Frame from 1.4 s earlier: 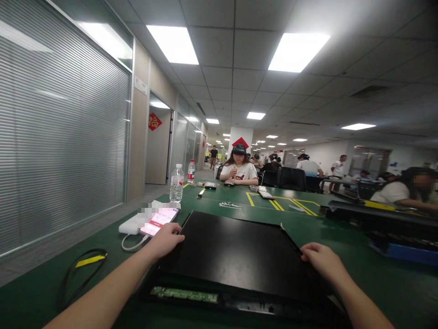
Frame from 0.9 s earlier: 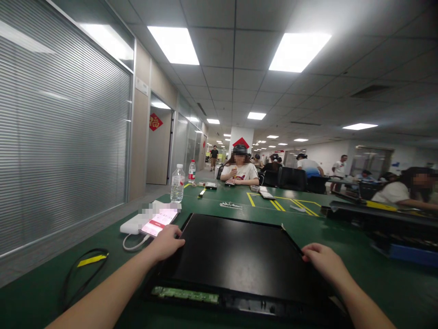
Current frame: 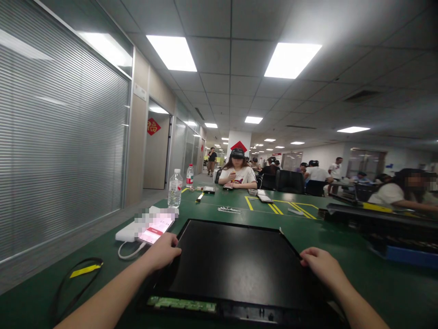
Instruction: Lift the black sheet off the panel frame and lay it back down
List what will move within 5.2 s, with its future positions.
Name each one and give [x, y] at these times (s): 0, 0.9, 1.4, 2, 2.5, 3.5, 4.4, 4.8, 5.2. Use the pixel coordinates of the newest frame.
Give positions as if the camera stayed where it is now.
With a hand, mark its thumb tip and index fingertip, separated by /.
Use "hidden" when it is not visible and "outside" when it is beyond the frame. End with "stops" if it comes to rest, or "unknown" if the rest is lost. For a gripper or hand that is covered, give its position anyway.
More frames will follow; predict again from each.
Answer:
black sheet: [238, 260] [238, 260] [237, 261] [235, 260] [235, 260] [236, 257] [233, 249] stops
black panel frame with circuit board: [237, 311] [237, 311] [237, 311] [237, 311] [237, 311] [237, 311] [230, 293] [230, 296] [228, 298]
left hand: [178, 250]/[179, 250] [176, 251]/[178, 252] [175, 251]/[176, 252] [178, 252]/[183, 240] [172, 250]/[180, 241] [166, 253]/[182, 241] [175, 231]/[176, 219] [179, 235]/[182, 225] [170, 241]/[180, 233]

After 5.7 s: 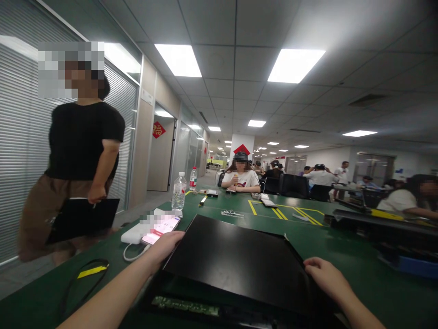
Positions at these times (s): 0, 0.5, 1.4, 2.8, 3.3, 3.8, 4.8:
black sheet: [241, 258] [241, 257] [242, 254] [249, 244] [291, 245] [331, 245] [347, 257]
left hand: [189, 234]/[193, 236] [195, 240]/[197, 232] [194, 239]/[191, 231] [183, 228]/[185, 227] [188, 234]/[189, 232] [191, 240]/[191, 236] [187, 247]/[185, 246]
right hand: [309, 267]/[304, 266] [309, 267]/[304, 263] [308, 265]/[303, 263] [315, 244]/[310, 247] unknown

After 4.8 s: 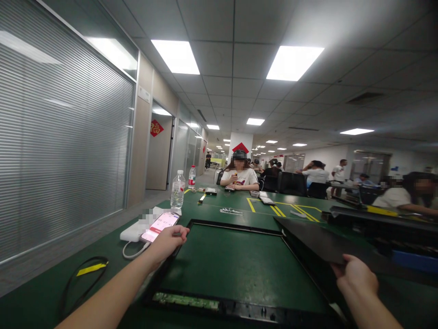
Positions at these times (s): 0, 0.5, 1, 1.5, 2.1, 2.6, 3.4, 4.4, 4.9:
black sheet: [342, 249] [340, 248] [337, 248] [336, 249] [334, 246] [319, 234] [247, 239] [234, 241] [235, 243]
left hand: [186, 242]/[184, 241] [185, 242]/[183, 242] [183, 243]/[183, 243] [184, 244]/[183, 244] [184, 243]/[183, 243] [184, 241]/[185, 239] [184, 221]/[188, 223] [182, 224]/[182, 217] [184, 226]/[184, 220]
right hand: [339, 254]/[353, 258] [334, 258]/[344, 257] [333, 260]/[343, 260] [333, 261]/[342, 260] [332, 258]/[340, 256] [330, 247]/[338, 245] [317, 248]/[307, 240] [301, 244]/[298, 248] [306, 242]/[302, 247]

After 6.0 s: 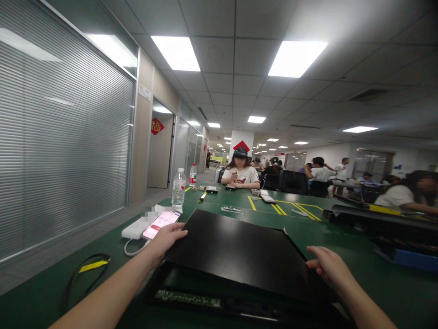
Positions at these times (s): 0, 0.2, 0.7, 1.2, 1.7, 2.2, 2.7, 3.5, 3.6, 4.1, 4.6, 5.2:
black sheet: [240, 248] [240, 251] [241, 252] [241, 254] [241, 254] [242, 255] [242, 254] [242, 254] [242, 254] [242, 253] [243, 258] [242, 258]
left hand: [191, 231]/[191, 226] [192, 233]/[192, 229] [191, 237]/[193, 233] [191, 242]/[193, 237] [191, 243]/[194, 237] [190, 244]/[194, 236] [191, 244]/[195, 237] [190, 244]/[195, 237] [190, 244]/[195, 237] [190, 238]/[194, 233] [186, 248]/[187, 248] [183, 249]/[183, 250]
right hand: [309, 246]/[307, 251] [308, 248]/[307, 252] [307, 250]/[306, 254] [306, 251]/[305, 254] [307, 253]/[305, 256] [308, 255]/[305, 257] [308, 256]/[305, 259] stops

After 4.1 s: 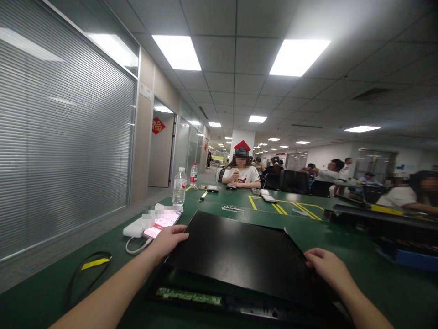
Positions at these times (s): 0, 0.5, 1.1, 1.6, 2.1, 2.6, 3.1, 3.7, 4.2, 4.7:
left hand: [190, 235]/[194, 230] [187, 245]/[187, 245] [183, 246]/[183, 247] [182, 243]/[182, 247] [179, 245]/[185, 249] [191, 255]/[196, 242] [188, 289]/[205, 253] [188, 291]/[205, 255] [188, 290]/[205, 257] [185, 291]/[203, 259]

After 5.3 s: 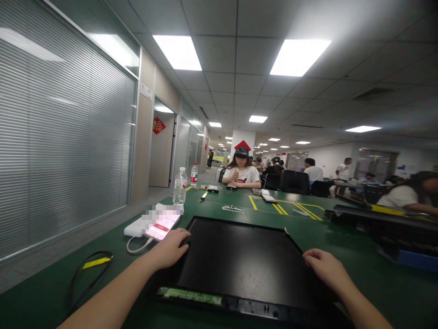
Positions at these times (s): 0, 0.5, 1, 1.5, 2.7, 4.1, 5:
black sheet: [244, 257] [244, 257] [244, 257] [244, 257] [243, 252] [243, 251] [242, 246]
left hand: [189, 246]/[193, 238] [176, 247]/[192, 239] [177, 248]/[193, 245] [174, 249]/[188, 248] [183, 242]/[192, 228] [190, 235]/[194, 229] [192, 228]/[196, 218]

